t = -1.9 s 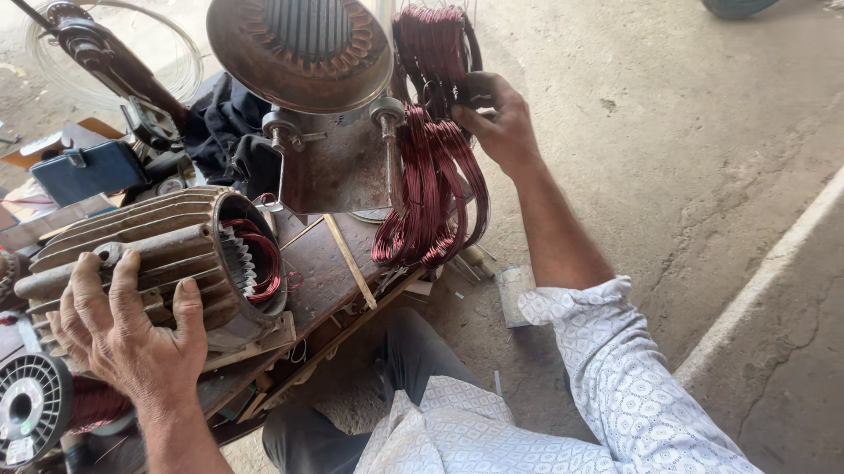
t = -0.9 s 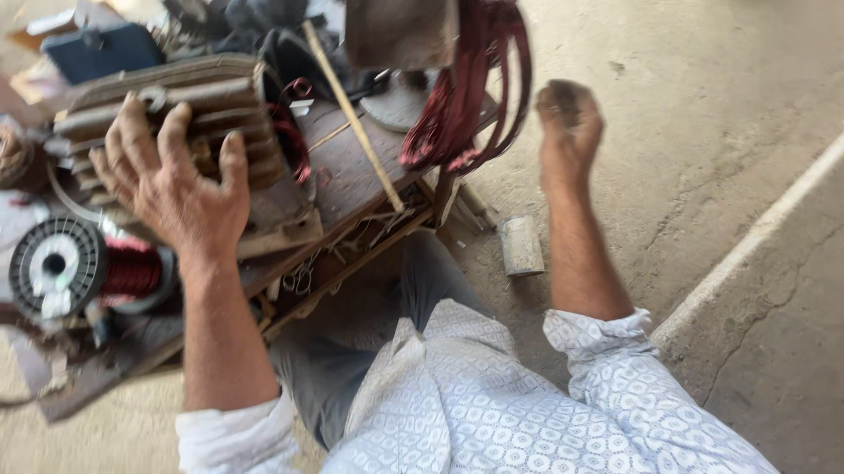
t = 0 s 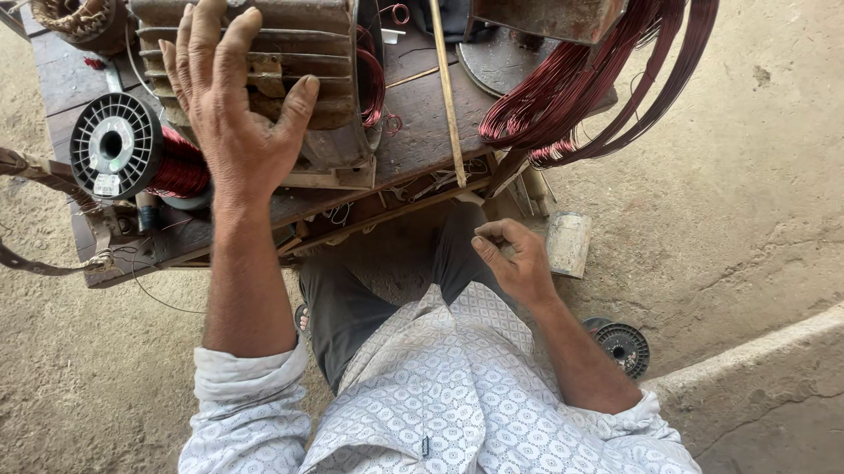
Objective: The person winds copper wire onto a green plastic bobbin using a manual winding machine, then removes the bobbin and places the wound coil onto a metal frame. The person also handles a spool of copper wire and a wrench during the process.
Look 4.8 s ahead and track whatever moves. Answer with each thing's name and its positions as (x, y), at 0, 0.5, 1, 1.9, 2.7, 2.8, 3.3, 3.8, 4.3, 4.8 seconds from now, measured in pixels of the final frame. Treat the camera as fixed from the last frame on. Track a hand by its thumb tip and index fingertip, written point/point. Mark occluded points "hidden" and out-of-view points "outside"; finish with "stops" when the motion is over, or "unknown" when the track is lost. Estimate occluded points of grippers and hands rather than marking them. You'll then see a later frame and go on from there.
bundle of red copper wire coils: (607, 82) (607, 82) (607, 82) (611, 57) (607, 63) (609, 62) (604, 62) (609, 65) (609, 62) (615, 64)
left hand: (311, 79)/(257, 18) (432, 177)/(424, 153) (485, 183)/(477, 134) (579, 123)/(574, 108) (559, 121)/(565, 121) (559, 120)/(564, 122) (562, 122)/(569, 120) (566, 132)/(560, 124) (566, 134)/(564, 128) (570, 136)/(569, 132)
right hand: (475, 240)/(479, 233) (457, 265)/(460, 255) (470, 252)/(473, 241) (586, 125)/(619, 92) (613, 121)/(606, 113) (622, 120)/(608, 112) (639, 122)/(601, 118) (638, 114)/(605, 118) (640, 116)/(607, 119) (645, 114)/(612, 121)

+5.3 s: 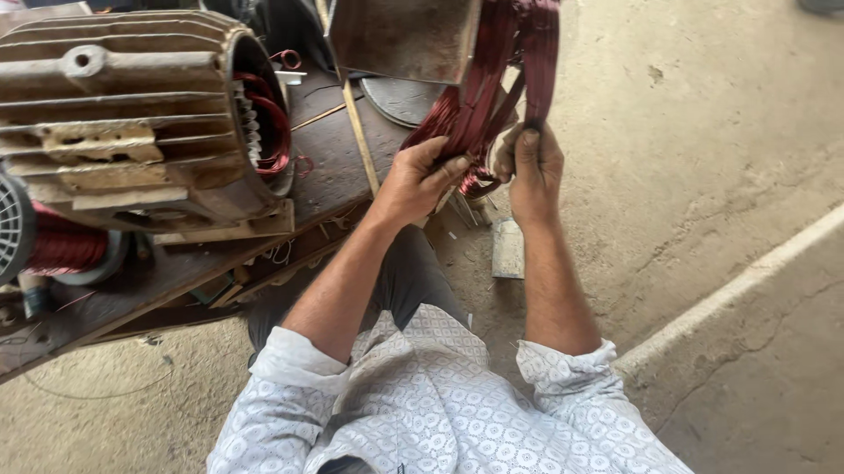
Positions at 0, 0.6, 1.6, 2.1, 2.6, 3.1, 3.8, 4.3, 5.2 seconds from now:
bundle of red copper wire coils: (494, 92) (496, 93) (482, 91) (473, 88) (486, 71) (494, 75) stops
left hand: (467, 160)/(475, 150) (468, 158)/(468, 156) (462, 162)/(464, 160) (395, 121)/(352, 94) (500, 127)/(473, 112) (505, 116)/(491, 101) (504, 126)/(489, 110) stops
right hand: (531, 138)/(507, 147) (531, 130)/(508, 141) (517, 136)/(494, 145) (491, 142)/(472, 148) (473, 144)/(459, 149) (585, 67)/(588, 73) (535, 13)/(533, 5) (526, 15)/outside outside

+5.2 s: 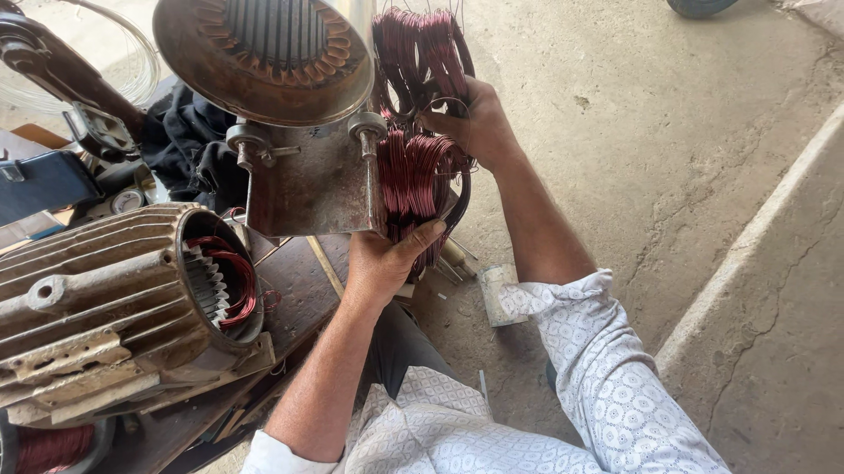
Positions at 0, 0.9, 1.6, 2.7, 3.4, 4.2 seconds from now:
left hand: (439, 227)/(424, 213) (441, 231)/(428, 228) (438, 232)/(425, 228) (441, 230)/(430, 224) (442, 226)/(431, 218) (425, 261)/(405, 239)
right hand: (419, 116)/(425, 94) (431, 107)/(433, 101) (423, 119)/(428, 104) (425, 116)/(427, 93) (424, 117)/(426, 93) (456, 56)/(473, 3)

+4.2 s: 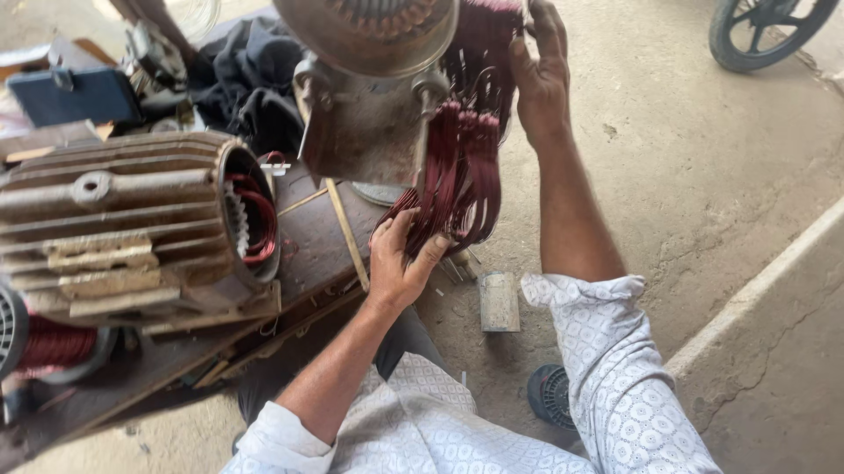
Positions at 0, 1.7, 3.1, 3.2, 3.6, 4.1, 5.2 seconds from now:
black spool of copper wire: (46, 340) (10, 343) (98, 447) (111, 442) outside outside (205, 418)
bundle of red copper wire coils: (451, 178) (433, 227) stops
bundle of red copper wire coils: (483, 50) hidden (425, 135) stops
left hand: (447, 239)/(429, 217) (80, 324)/outside outside outside outside outside/(189, 473) (201, 442)/(152, 420)
right hand: (515, 48)/(540, 1) (604, 175)/(593, 175) (229, 446)/(219, 387) (226, 435)/(224, 383) outside (370, 313)/(379, 309) (342, 469)/(345, 460)

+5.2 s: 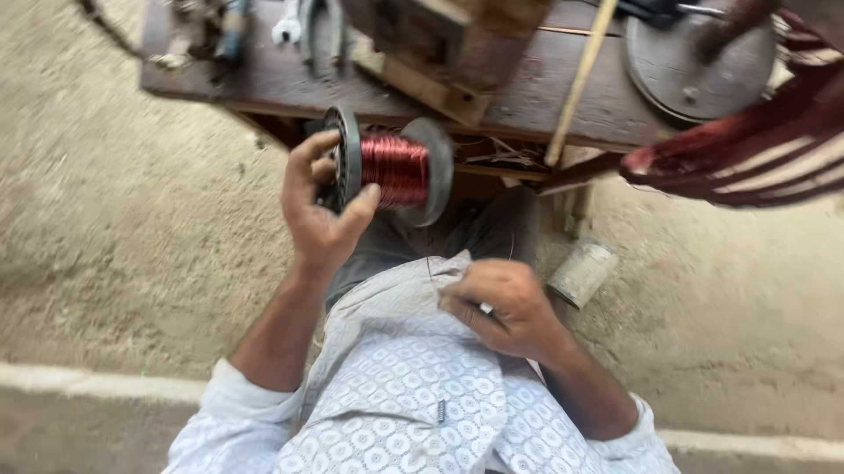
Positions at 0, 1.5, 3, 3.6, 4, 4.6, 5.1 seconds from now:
black spool of copper wire: (389, 169) (278, 91) (250, 72) (250, 72) (250, 72) (250, 72) (252, 54)
left hand: (362, 188)/(336, 138) (317, 108)/(287, 71) (272, 136)/(273, 137) (251, 99)/(255, 118) (261, 94)/(260, 99) (265, 116)/(262, 102) (262, 125)/(234, 101)
right hand: (447, 300)/(450, 295) (450, 271)/(453, 265) (423, 92)/(427, 96) outside outside (261, 125)/(260, 104) (264, 129)/(238, 76)

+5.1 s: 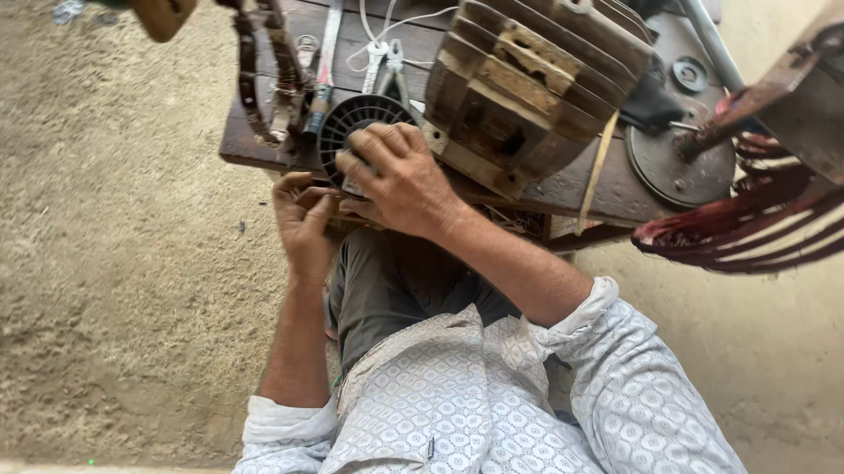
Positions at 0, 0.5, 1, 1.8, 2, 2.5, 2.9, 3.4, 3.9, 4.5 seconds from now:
black spool of copper wire: (365, 142) (367, 169) (385, 176) (377, 126) (380, 127) (380, 127) (376, 120) (380, 126) (379, 119) (364, 118)
left hand: (327, 194)/(305, 173) (304, 184)/(281, 165) (342, 104)/(358, 114) (383, 180)/(352, 142) (395, 176)/(349, 141) (394, 171)/(347, 142) (395, 168)/(343, 135) (400, 172)/(344, 138) (397, 164)/(338, 131) (396, 158)/(325, 116)
right hand: (343, 200)/(335, 156) (372, 195)/(345, 176) (400, 211)/(370, 180) outside outside outside outside outside outside (620, 6)/outside

